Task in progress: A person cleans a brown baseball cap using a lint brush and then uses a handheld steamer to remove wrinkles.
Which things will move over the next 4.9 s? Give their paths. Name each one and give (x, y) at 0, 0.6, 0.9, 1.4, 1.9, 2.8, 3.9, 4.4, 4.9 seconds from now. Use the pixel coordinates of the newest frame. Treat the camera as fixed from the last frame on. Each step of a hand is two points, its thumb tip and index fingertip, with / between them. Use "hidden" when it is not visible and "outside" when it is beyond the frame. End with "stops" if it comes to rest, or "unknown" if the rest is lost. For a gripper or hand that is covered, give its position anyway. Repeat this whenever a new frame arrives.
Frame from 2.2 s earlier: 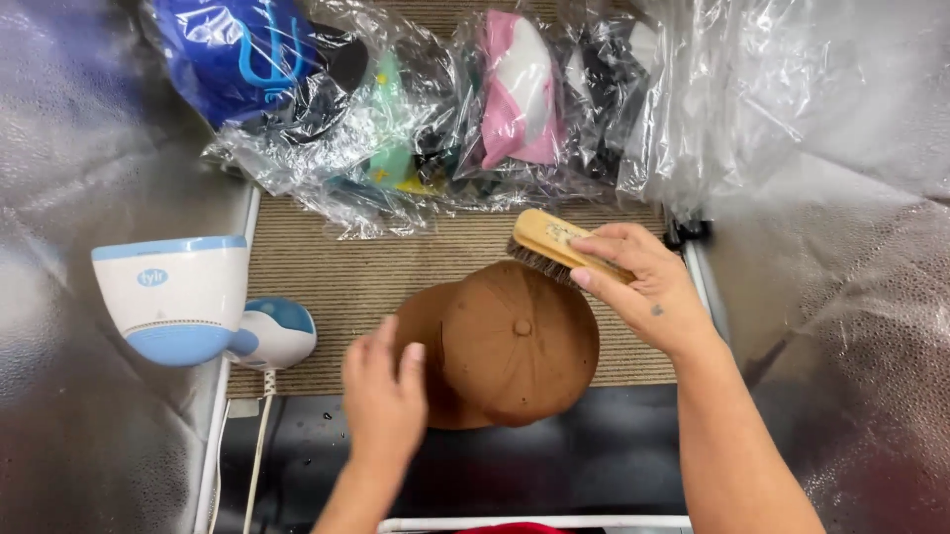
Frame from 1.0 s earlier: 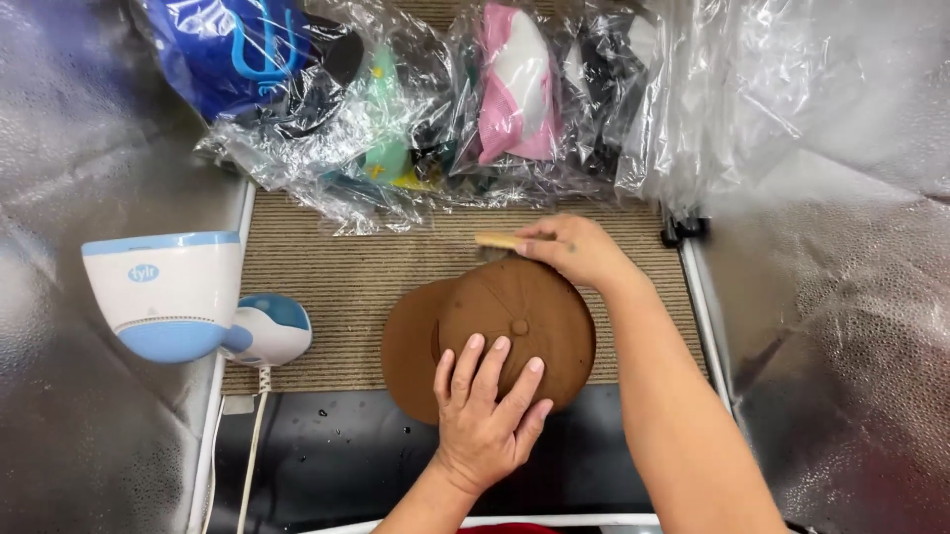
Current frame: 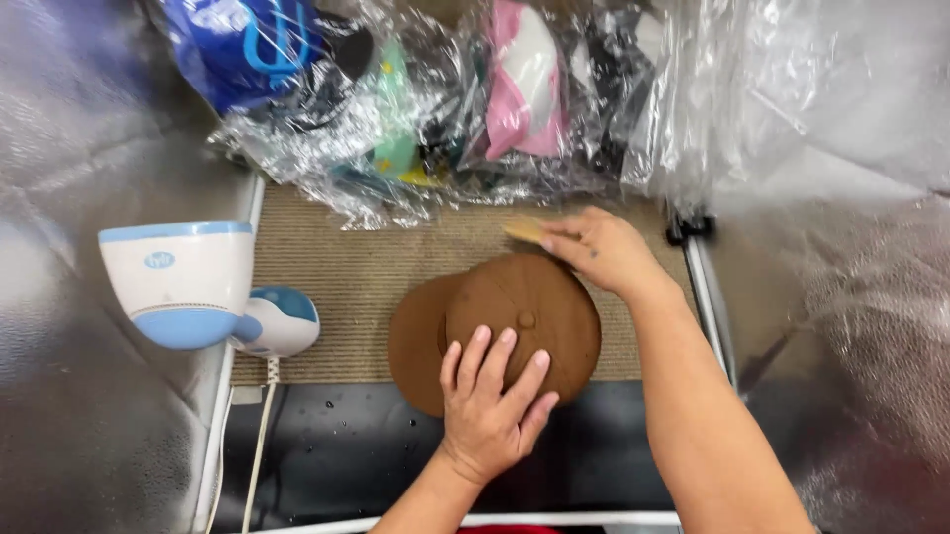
brown baseball cap: (500, 334) (494, 338) (495, 339) (496, 338) (495, 342) (500, 332) (502, 317) (510, 316) (501, 317)
wooden lint brush: (543, 237) (529, 277) (532, 234) (514, 284) (509, 265) (599, 329) (591, 222) (593, 323) (608, 314)
left hand: (552, 396)/(545, 357) (550, 398)/(542, 361) (547, 406)/(541, 367) (550, 398)/(543, 360) (547, 396)/(540, 360) (496, 330)/(481, 284) (446, 302)/(413, 270) (465, 281)/(467, 244) (381, 291)/(377, 286)
right hand: (545, 240)/(541, 228) (543, 296)/(535, 279) (541, 232)/(536, 218) (536, 306)/(525, 281) (525, 265)/(514, 249) (605, 322)/(595, 310) (609, 246)/(617, 208) (599, 327)/(603, 311) (622, 323)/(630, 305)

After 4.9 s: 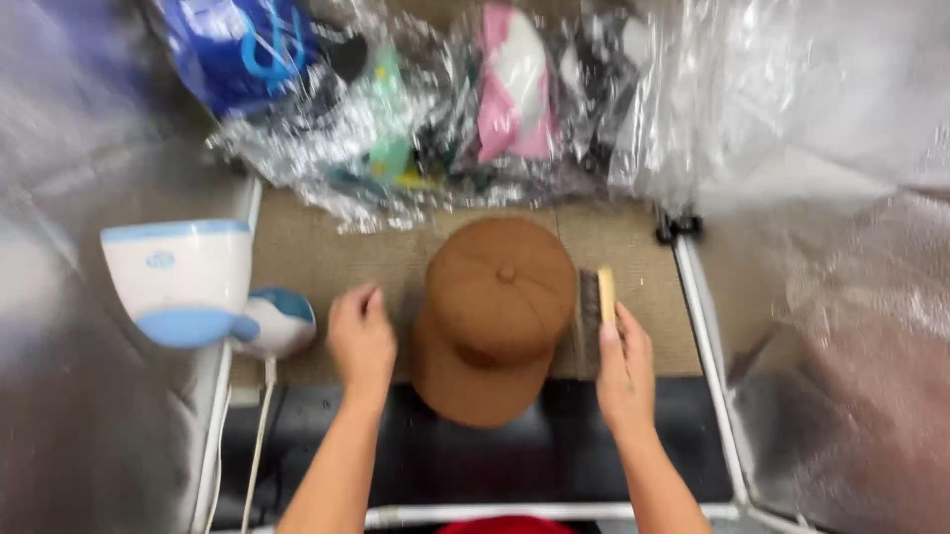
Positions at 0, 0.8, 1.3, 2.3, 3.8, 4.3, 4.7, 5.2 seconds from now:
wooden lint brush: (598, 314) (542, 232) (532, 206) (534, 236) (625, 299) (510, 390) (567, 379) (551, 382)
left hand: (377, 293)/(373, 288) (431, 349)/(426, 360) (433, 361)/(431, 369) (441, 367)/(436, 382) (452, 381)/(451, 390) (452, 398)/(449, 399) stops
right hand: (611, 323)/(620, 306) (550, 253)/(552, 229) (543, 214)/(539, 195) (545, 265)/(551, 237) (614, 329)/(643, 298) (522, 420)/(519, 399) (577, 401)/(581, 363) (585, 394)/(572, 370)

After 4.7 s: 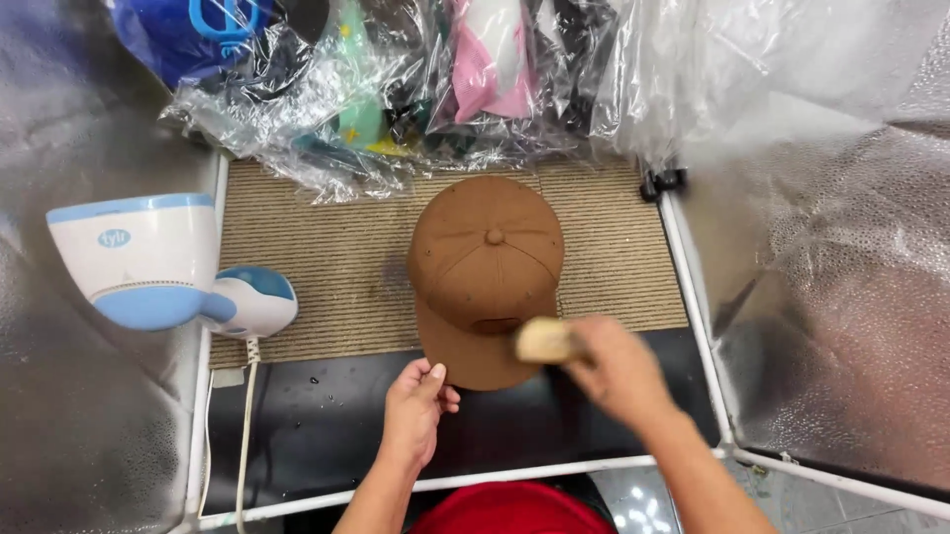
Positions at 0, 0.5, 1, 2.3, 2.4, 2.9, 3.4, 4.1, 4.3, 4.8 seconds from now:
brown baseball cap: (485, 280) (484, 284) (486, 274) (484, 298) (487, 294) (491, 296) (488, 302) (492, 294) stops
wooden lint brush: (555, 343) (531, 355) (425, 354) (483, 151) (425, 304) (388, 298) (464, 165) (619, 286) (628, 269) (628, 269)
left hand: (441, 367)/(442, 370) (440, 368)/(446, 368) (439, 371)/(445, 374) (437, 382)/(447, 378) (437, 381)/(445, 377) (438, 378)/(445, 377) (437, 383)/(444, 383) (441, 375)/(443, 390) (432, 376)/(421, 413) (442, 259)/(410, 267)
right hand: (566, 364)/(568, 327) (573, 356)/(560, 333) (457, 363)/(440, 341) (506, 198)/(512, 167) (452, 340)/(441, 321) (401, 306)/(425, 307) (486, 180)/(484, 171) (668, 293)/(654, 318) (672, 295)/(684, 298) (539, 245)/(551, 253)

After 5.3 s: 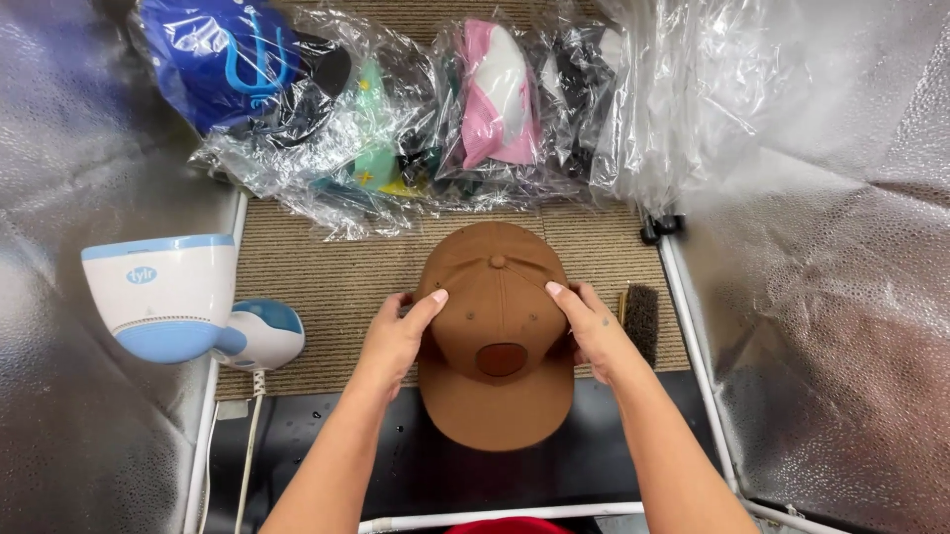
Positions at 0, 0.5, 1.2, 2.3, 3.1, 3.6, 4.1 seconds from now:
brown baseball cap: (494, 332) (496, 335) (497, 262) (500, 262) (500, 272) (508, 383) (516, 383)
left hand: (454, 290)/(419, 295) (448, 291)/(427, 302) (453, 222)/(429, 229) (471, 228)/(437, 185) (452, 235)/(417, 215) (501, 408)/(488, 345) (515, 410)/(498, 401)
right hand: (548, 282)/(559, 286) (549, 287)/(553, 290) (548, 221)/(558, 219) (531, 230)/(545, 205) (549, 232)/(568, 194) (558, 261)/(558, 294) (576, 322)/(552, 287)

